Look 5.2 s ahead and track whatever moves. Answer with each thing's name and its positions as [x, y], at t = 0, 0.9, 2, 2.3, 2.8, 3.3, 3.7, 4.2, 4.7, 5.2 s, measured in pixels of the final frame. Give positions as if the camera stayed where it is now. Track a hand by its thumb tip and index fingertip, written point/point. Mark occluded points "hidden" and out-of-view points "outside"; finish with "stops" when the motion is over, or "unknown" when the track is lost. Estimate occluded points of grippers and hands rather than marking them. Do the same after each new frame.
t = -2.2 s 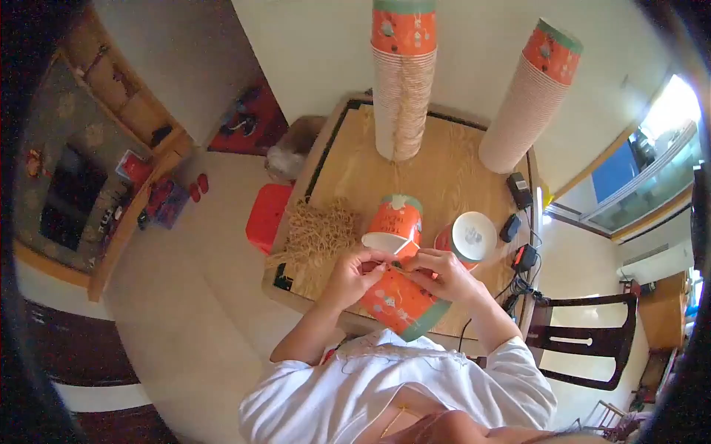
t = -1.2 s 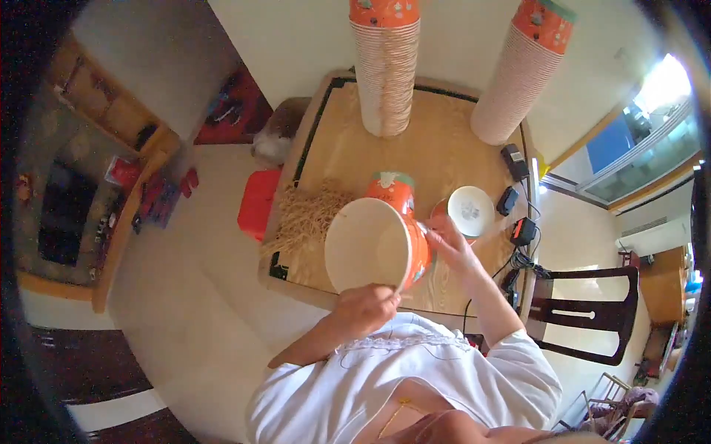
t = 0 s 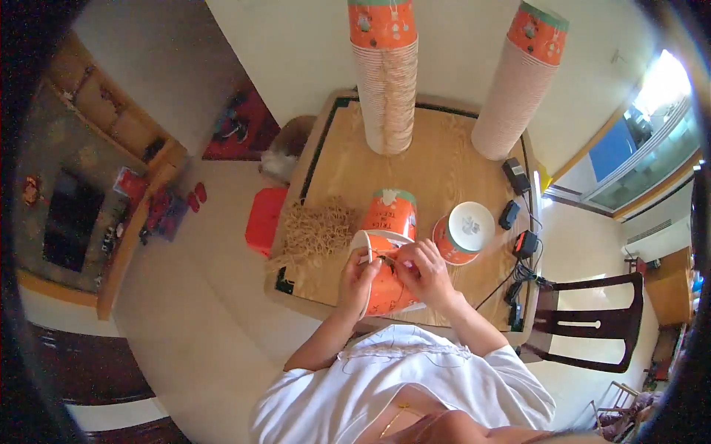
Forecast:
orange Halloween paper bucket: [388, 277] [394, 175] outside [370, 0] [375, 9] [375, 14] [374, 16] [380, 19] stops
orange Halloween paper bucket: [391, 212] [391, 212] [391, 212] [391, 212] [391, 212] [391, 212] [391, 212] [391, 212] [385, 218] [387, 233]
left hand: [378, 265]/[375, 250] [391, 217]/[391, 204] [373, 66]/[373, 53] [372, 66]/[373, 52] [373, 65]/[374, 52] [372, 66]/[374, 51] [371, 67]/[374, 51] [367, 96]/[367, 77] [345, 260]/[339, 253] [366, 245]/[356, 235]
right hand: [403, 264]/[406, 258] [434, 201]/[435, 189] outside outside outside outside outside [390, 121]/[391, 108] [416, 243]/[421, 230] [430, 244]/[430, 221]

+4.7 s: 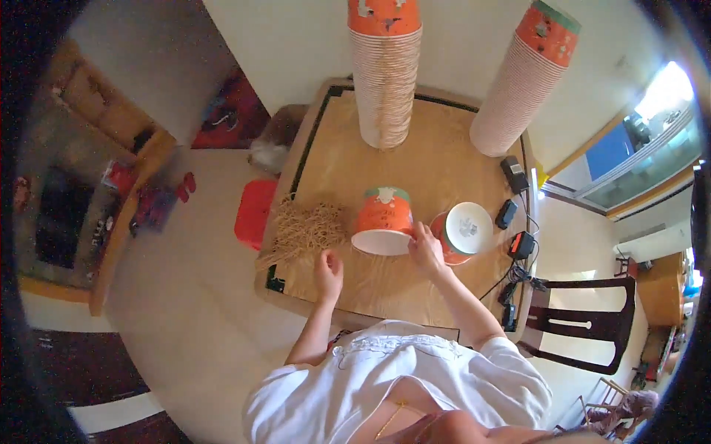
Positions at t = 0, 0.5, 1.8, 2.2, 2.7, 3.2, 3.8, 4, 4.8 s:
orange Halloween paper bucket: [383, 221] [389, 229] [370, 220] [404, 262] [385, 223] [387, 190] [396, 187] [400, 182] [386, 193]
left hand: [339, 259]/[332, 251] [363, 248]/[352, 238] [387, 248]/[386, 239] [390, 259]/[396, 240] [368, 230]/[367, 219] [356, 206]/[355, 191] [375, 209]/[375, 200] [384, 215]/[381, 202] [372, 216]/[368, 201]
right hand: [412, 242]/[418, 229] [428, 245]/[428, 222] [392, 236]/[397, 232] [396, 252]/[396, 244] [403, 240]/[406, 228] [427, 206]/[431, 198] [401, 232]/[404, 214] [390, 226]/[396, 213] [401, 226]/[406, 214]

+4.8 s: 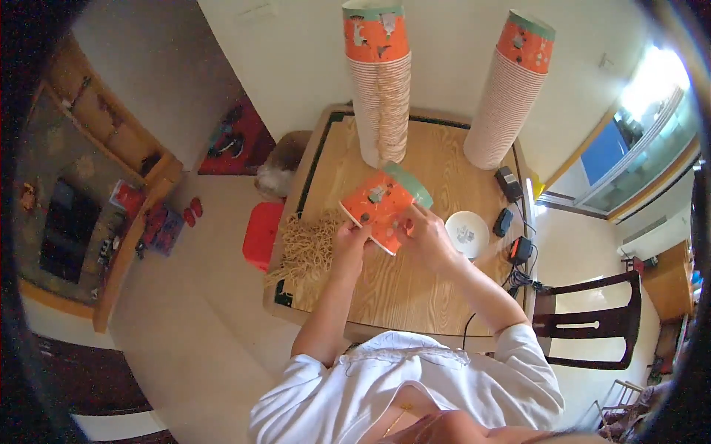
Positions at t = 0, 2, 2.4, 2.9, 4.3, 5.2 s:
orange Halloween paper bucket: [386, 206] outside [376, 10] [373, 16] [376, 29] [376, 29]
orange Halloween paper bucket: [464, 236] [464, 236] [464, 236] [464, 236] [464, 236] [420, 239]
left hand: [372, 226]/[368, 213] [380, 69]/[377, 64] [378, 78]/[382, 66] [355, 61]/[360, 53] [363, 78]/[370, 62] [389, 256]/[392, 256]
right hand: [399, 233]/[403, 221] outside outside [424, 12]/outside [426, 124]/[423, 120] [448, 250]/[454, 248]

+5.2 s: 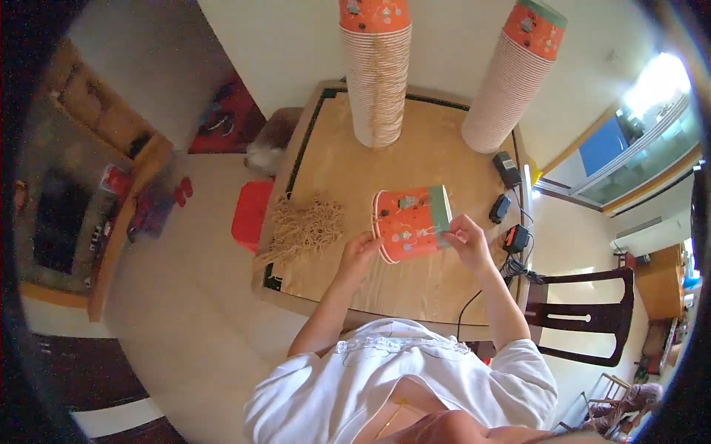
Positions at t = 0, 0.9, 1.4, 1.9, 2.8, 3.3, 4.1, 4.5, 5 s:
orange Halloween paper bucket: [378, 228] [371, 227] [374, 223] [361, 195] [381, 212] [331, 208] [414, 199] [396, 187] [399, 191]
orange Halloween paper bucket: [414, 223] [408, 224] [417, 216] [404, 197] [419, 216] [452, 211] [412, 254] stops
left hand: [381, 240]/[385, 240] [356, 232]/[348, 222] [351, 203]/[353, 201] [403, 260]/[397, 235] [378, 226]/[379, 228] [288, 212]/[297, 211] [395, 219]/[396, 196] [396, 226]/[393, 197] [390, 229]/[385, 201]
right hand: [443, 236]/[450, 234] [435, 242]/[442, 236] [450, 246]/[456, 238] [426, 234]/[435, 233] [440, 243]/[447, 238] [480, 238]/[488, 236] [457, 224]/[465, 220] [407, 212]/[412, 203] [412, 200]/[414, 201]

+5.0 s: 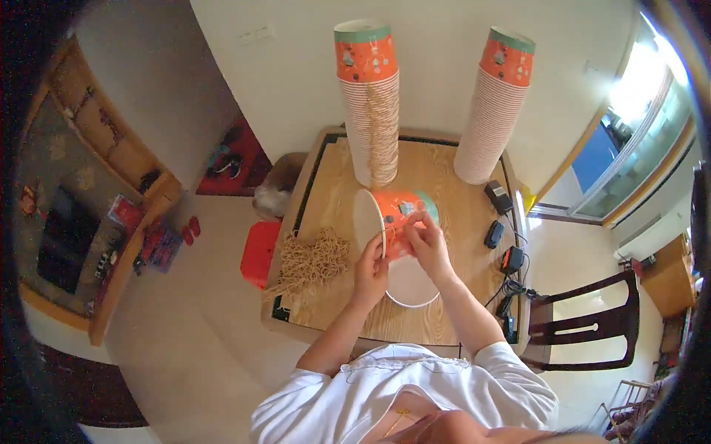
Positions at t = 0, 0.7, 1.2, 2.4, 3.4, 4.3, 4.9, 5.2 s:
orange Halloween paper bucket: [396, 221] [394, 222] [388, 226] [383, 196] [361, 29] [358, 45] [363, 44] [359, 51]
left hand: [389, 256]/[383, 231] [396, 258]/[390, 230] [384, 245]/[385, 240] [357, 210]/[359, 202] [362, 90]/[360, 85] [356, 99]/[354, 78] [354, 100]/[358, 81] [396, 275]/[399, 264]
right hand: [406, 228]/[409, 229] [395, 252]/[399, 244] [395, 249]/[397, 242] [418, 213]/[421, 204] [407, 22]/[390, 10] [384, 22]/[382, 19] [392, 51]/[387, 36] [454, 207]/[450, 200]

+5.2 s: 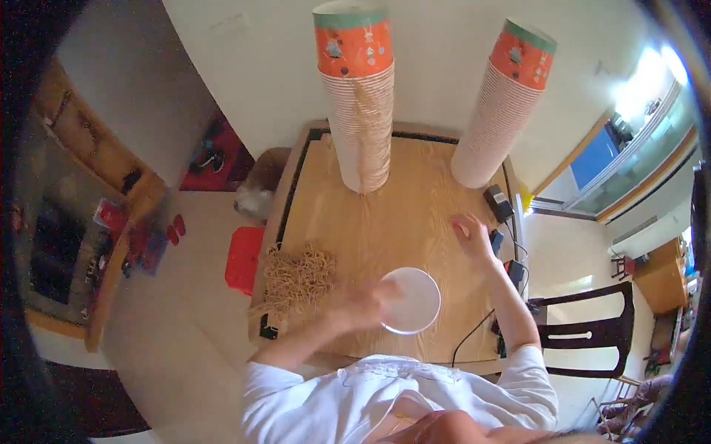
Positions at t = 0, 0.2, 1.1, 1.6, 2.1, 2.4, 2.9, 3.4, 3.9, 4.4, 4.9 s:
orange Halloween paper bucket: [409, 300] [404, 290] [399, 262] [375, 263] [376, 249] [380, 204] [395, 9] [350, 12] [352, 33] [353, 38] [352, 42]
left hand: [389, 299]/[392, 288] [395, 319]/[396, 314] [366, 272]/[369, 262] [381, 290]/[363, 266] [369, 273]/[353, 247] [367, 235]/[346, 201] [389, 59]/[383, 49] [408, 83]/[407, 71] [338, 92]/[341, 76] stops
right hand: [453, 225]/[449, 217] [470, 249]/[467, 244] [384, 307]/[394, 300] [392, 296]/[396, 289] [393, 281]/[395, 263] [417, 226]/[425, 208] [436, 16]/outside outside outside [372, 5]/[367, 5] [374, 10]/[370, 10]

